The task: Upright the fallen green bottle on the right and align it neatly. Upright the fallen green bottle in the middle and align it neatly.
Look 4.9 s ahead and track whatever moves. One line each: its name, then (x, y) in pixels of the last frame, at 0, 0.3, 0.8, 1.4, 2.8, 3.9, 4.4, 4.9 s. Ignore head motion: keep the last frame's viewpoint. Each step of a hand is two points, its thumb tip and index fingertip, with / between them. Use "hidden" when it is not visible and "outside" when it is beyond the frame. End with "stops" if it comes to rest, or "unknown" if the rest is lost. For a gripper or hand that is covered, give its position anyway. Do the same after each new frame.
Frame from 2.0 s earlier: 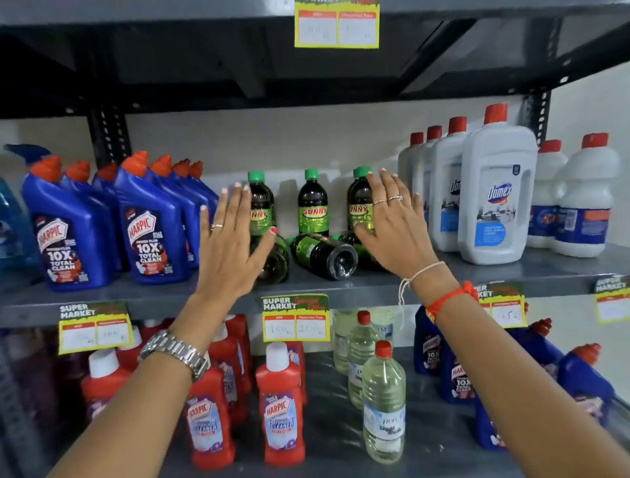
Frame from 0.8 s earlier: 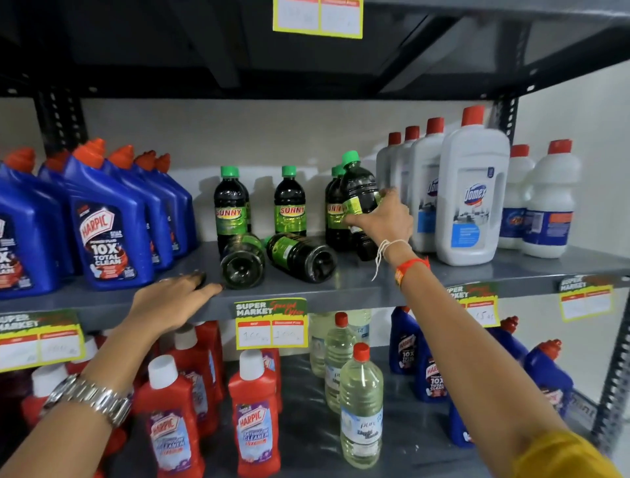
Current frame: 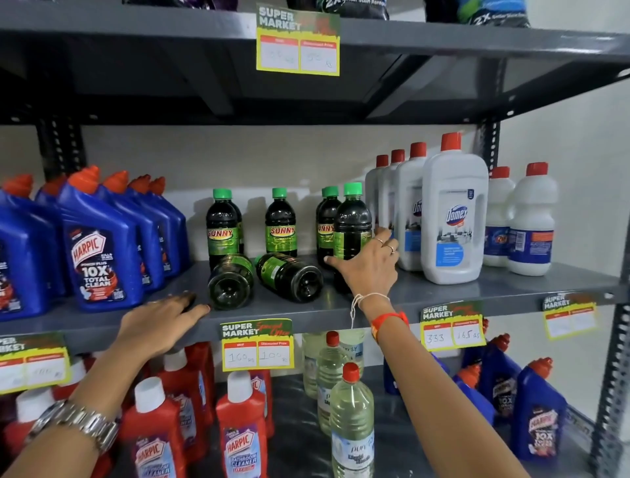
dark green Sunny bottle with green cap: (287, 276) (287, 276) (287, 276) (287, 276) (282, 265) (283, 242) stops
left hand: (179, 326)/(210, 296) (189, 321)/(210, 296) (194, 317)/(210, 296) (200, 309)/(204, 293) (197, 311)/(202, 296) (206, 301)/(195, 292) stops
right hand: (325, 259)/(383, 233) (339, 258)/(368, 241) (340, 261)/(365, 242) (334, 260)/(363, 242) (260, 267)/(290, 253) (265, 259)/(313, 235) (267, 261)/(307, 233) (260, 262)/(305, 231)

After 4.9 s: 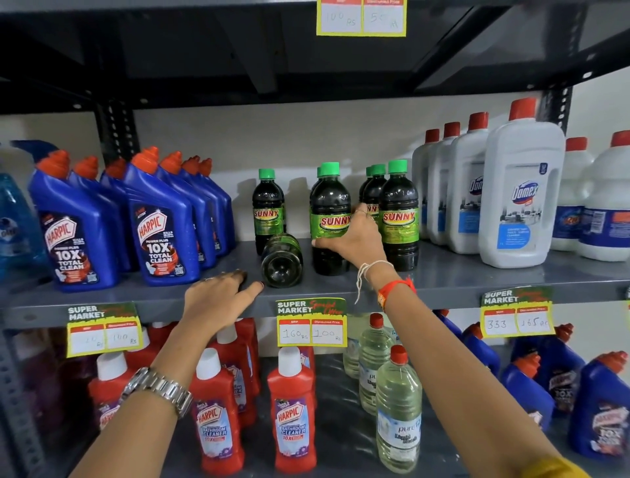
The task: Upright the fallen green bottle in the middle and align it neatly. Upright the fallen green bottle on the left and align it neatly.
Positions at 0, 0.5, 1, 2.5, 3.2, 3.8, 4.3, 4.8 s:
dark green Sunny bottle with green cap: (282, 259) (282, 259) (281, 263) (259, 225) stops
left hand: (260, 281)/(245, 273) (262, 281)/(244, 278) (251, 288)/(238, 273) (251, 287)/(234, 282) (252, 288)/(237, 278) (252, 287)/(237, 275) (252, 286)/(236, 277) (265, 257)/(236, 235)
right hand: (310, 242)/(354, 211) (308, 243)/(359, 208) (249, 263)/(271, 246) (244, 256)/(268, 227) (256, 262)/(267, 236) (255, 265)/(266, 236) (238, 260)/(276, 229) (323, 251)/(358, 220)

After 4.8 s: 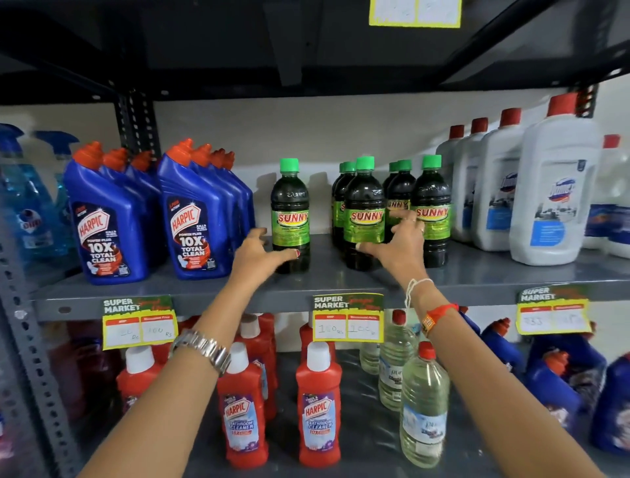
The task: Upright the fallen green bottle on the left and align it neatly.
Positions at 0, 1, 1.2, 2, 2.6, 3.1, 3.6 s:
left hand: (299, 251)/(266, 230) (303, 259)/(285, 242) (308, 254)/(279, 237) (296, 277)/(257, 274) (290, 279)/(258, 274) (294, 279)/(257, 272) (294, 279)/(254, 259)
right hand: (356, 246)/(390, 215) (350, 259)/(366, 234) (367, 247)/(391, 218) (411, 256)/(440, 233) (410, 252)/(433, 233) (411, 252)/(436, 230) (411, 250)/(444, 227)

